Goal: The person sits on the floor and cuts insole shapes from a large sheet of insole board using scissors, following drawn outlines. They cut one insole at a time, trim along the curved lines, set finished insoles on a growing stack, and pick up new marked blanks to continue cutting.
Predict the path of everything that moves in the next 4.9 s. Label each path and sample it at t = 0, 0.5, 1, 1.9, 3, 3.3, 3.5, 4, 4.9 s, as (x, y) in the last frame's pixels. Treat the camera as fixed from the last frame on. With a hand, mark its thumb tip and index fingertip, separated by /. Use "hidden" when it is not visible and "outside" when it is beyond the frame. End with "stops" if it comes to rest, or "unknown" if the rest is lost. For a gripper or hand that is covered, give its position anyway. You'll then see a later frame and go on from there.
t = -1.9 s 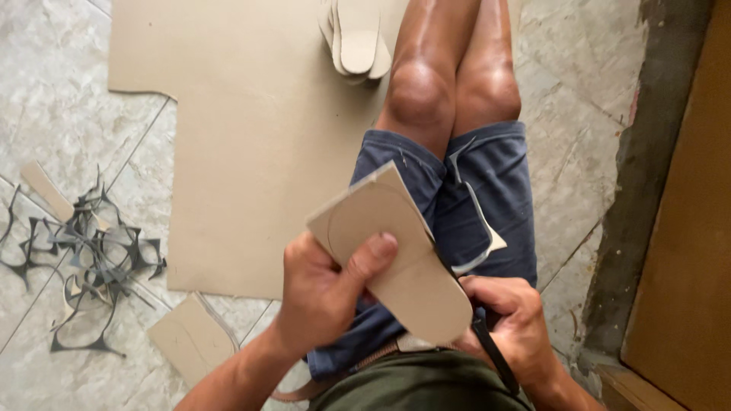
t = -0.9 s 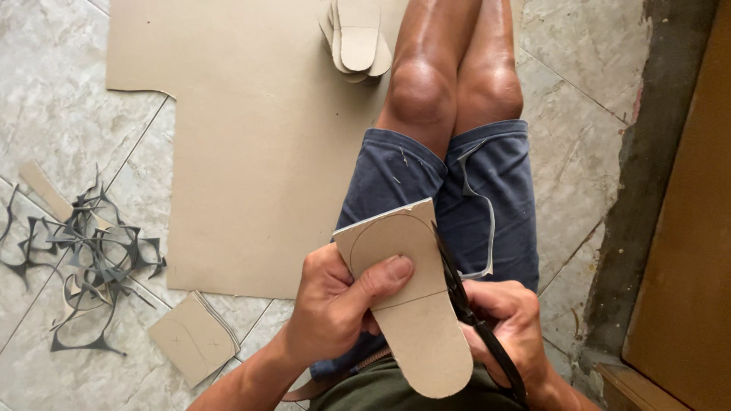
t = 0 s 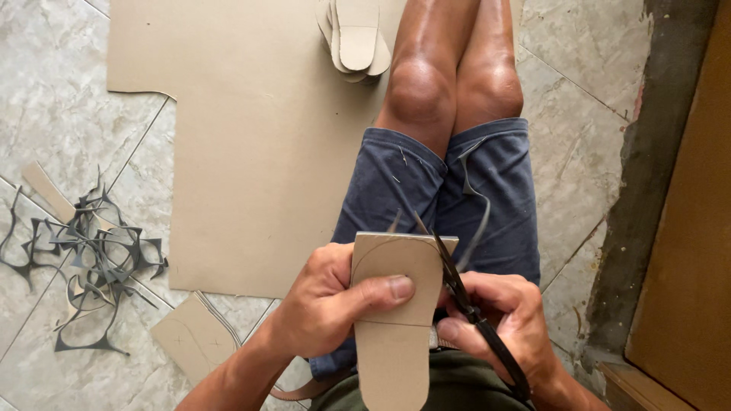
black scissors: (465, 303) (465, 309) (462, 302) (465, 303) (462, 308) (461, 307) (470, 311) (472, 313) (475, 315)
beige insole with a line across it: (395, 317) (386, 330) (351, 263) (345, 262) (335, 257) (341, 264) (341, 262) (339, 259) (336, 252)
left hand: (399, 286)/(423, 288) (402, 306)/(428, 302) (395, 250)/(415, 256) (389, 259)/(404, 263) (382, 271)/(384, 274) (391, 281)/(401, 270) (390, 280)/(398, 271) (384, 281)/(379, 286) (382, 280)/(374, 285)
right hand: (436, 327)/(436, 300) (446, 338)/(445, 309) (434, 322)/(427, 289) (463, 341)/(430, 280) (449, 351)/(429, 296) (464, 352)/(427, 290) (466, 358)/(438, 302) (467, 362)/(451, 311) (463, 364)/(465, 320)

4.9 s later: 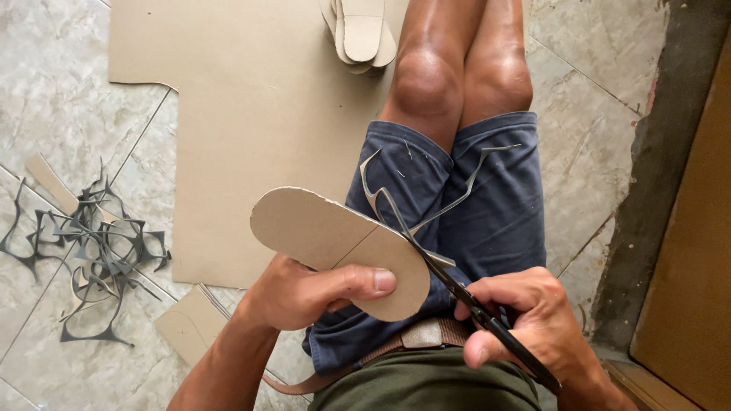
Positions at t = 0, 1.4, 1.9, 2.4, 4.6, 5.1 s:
black scissors: (480, 313) (491, 228) (484, 217) (480, 214) (418, 178) (419, 166)
beige insole with a line across it: (340, 249) (411, 233) (358, 101) (369, 22) stops
left hand: (386, 278)/(378, 282) (401, 244)/(413, 228) (356, 117)/(339, 100) (355, 86)/(347, 39) unknown
right hand: (467, 362)/(469, 317) (467, 235)/(451, 233) (462, 220)/(449, 230) (456, 219)/(445, 229) (405, 195)/(421, 183) (397, 183)/(416, 162)

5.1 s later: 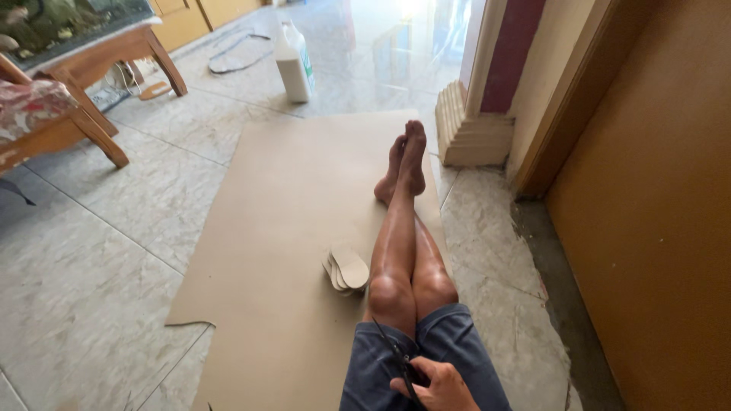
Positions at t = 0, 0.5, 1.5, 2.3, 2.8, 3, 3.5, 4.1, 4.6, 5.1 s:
black scissors: (402, 363) (397, 364) (449, 342) (451, 352) (446, 366) (445, 365) (470, 382) outside outside outside
insole board blank marked with X: outside outside outside outside (259, 404) (284, 371) (389, 380) (329, 316) (350, 324) (346, 324)
stack of square marked blanks: outside outside outside outside (266, 409) (289, 376) (282, 356) stops
right hand: (386, 381)/(400, 361) (382, 382)/(397, 361) (440, 362)/(444, 371) (438, 368)/(440, 366) (434, 386)/(437, 377) (435, 391)/(437, 380) outside/(441, 398) outside outside outside

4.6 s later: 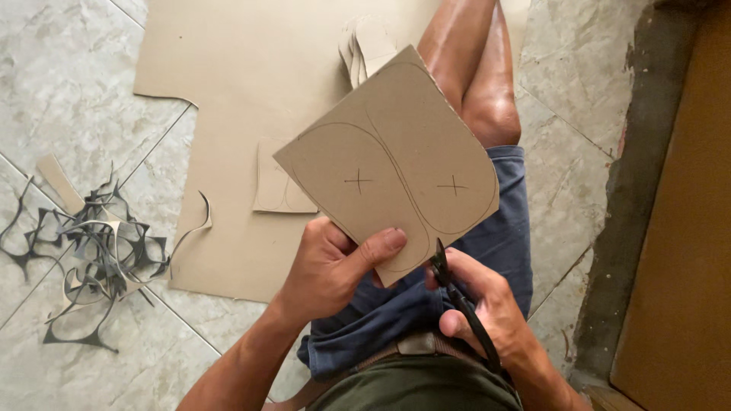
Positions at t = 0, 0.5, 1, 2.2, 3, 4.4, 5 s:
insole board blank marked with X: (391, 166) (385, 165) (388, 189) (409, 221) (415, 236) (413, 294) (400, 307)
left hand: (394, 237)/(403, 244) (395, 244)/(400, 251) (385, 243)/(394, 248) (401, 254)/(413, 270) (395, 238)/(406, 256) (406, 262)/(420, 270) (409, 275)/(419, 284)
right hand: (448, 323)/(422, 265) (442, 336)/(434, 290) (430, 318)/(437, 297) (440, 309)/(440, 282) (431, 317)/(433, 285) (439, 316)/(442, 305) (442, 322)/(446, 306)

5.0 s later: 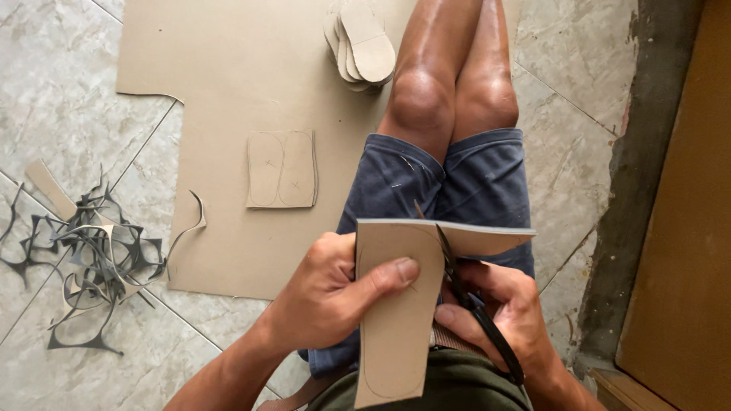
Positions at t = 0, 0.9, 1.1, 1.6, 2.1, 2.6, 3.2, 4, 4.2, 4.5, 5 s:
black scissors: (466, 299) (476, 300) (470, 302) (466, 305) (465, 301) (466, 299) (464, 304) (475, 317) (468, 319) (469, 324) (466, 325)
insole board blank marked with X: (397, 303) (371, 295) (368, 273) (356, 271) (351, 281) (346, 274) (333, 249) (355, 229) (359, 235) (367, 238) (379, 251)
left hand: (406, 269)/(417, 277) (387, 233)/(396, 240) (433, 272)/(436, 266) (397, 258)/(418, 269) (405, 262)/(429, 272) (403, 262)/(422, 266) (396, 262)/(406, 261) (361, 239)/(369, 240) (363, 250)/(374, 249) (371, 251)/(383, 255) (385, 260)/(397, 263)
right hand: (443, 312)/(447, 297) (448, 321)/(448, 296) (444, 319)/(437, 284) (448, 332)/(432, 290) (457, 328)/(428, 273) (460, 335)/(438, 293) (462, 339)/(436, 294) (458, 355)/(444, 304) (460, 362)/(448, 310) (451, 366)/(443, 315) (435, 336)/(444, 317)

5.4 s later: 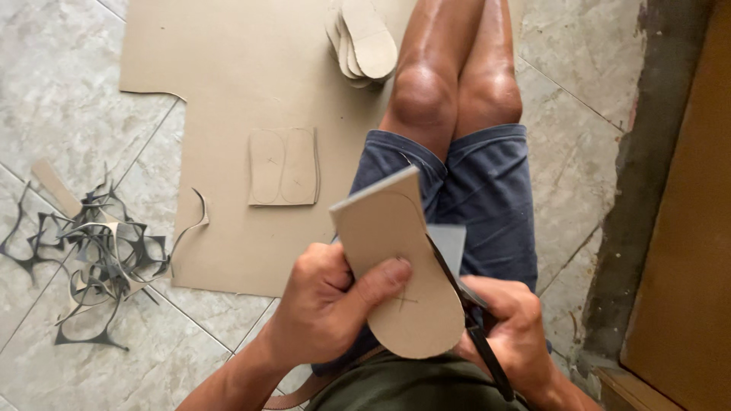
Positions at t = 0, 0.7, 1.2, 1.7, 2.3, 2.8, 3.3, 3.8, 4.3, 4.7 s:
black scissors: (473, 320) (485, 322) (481, 314) (478, 306) (479, 287) (476, 260) (474, 312) (467, 295) (460, 287) (471, 299)
insole board blank marked with X: (397, 265) (422, 292) (430, 310) (428, 303) (464, 174) (423, 245) (410, 250) (408, 255) (401, 252) (424, 267)
left hand: (400, 272)/(415, 271) (404, 266)/(416, 256) (411, 279)/(427, 269) (415, 265)/(433, 248) (448, 176)/(455, 137) (405, 229)/(419, 217) (388, 229)/(404, 212) (387, 233)/(404, 216) (378, 230)/(395, 213) (404, 245)/(420, 231)
right hand: (439, 329)/(438, 297) (442, 332)/(440, 277) (443, 336)/(443, 278) (447, 320)/(439, 284) (440, 265)/(432, 263) (462, 272)/(449, 265) (437, 309)/(432, 289) (440, 310)/(434, 290) (436, 316)/(431, 290) (440, 301)/(435, 294)

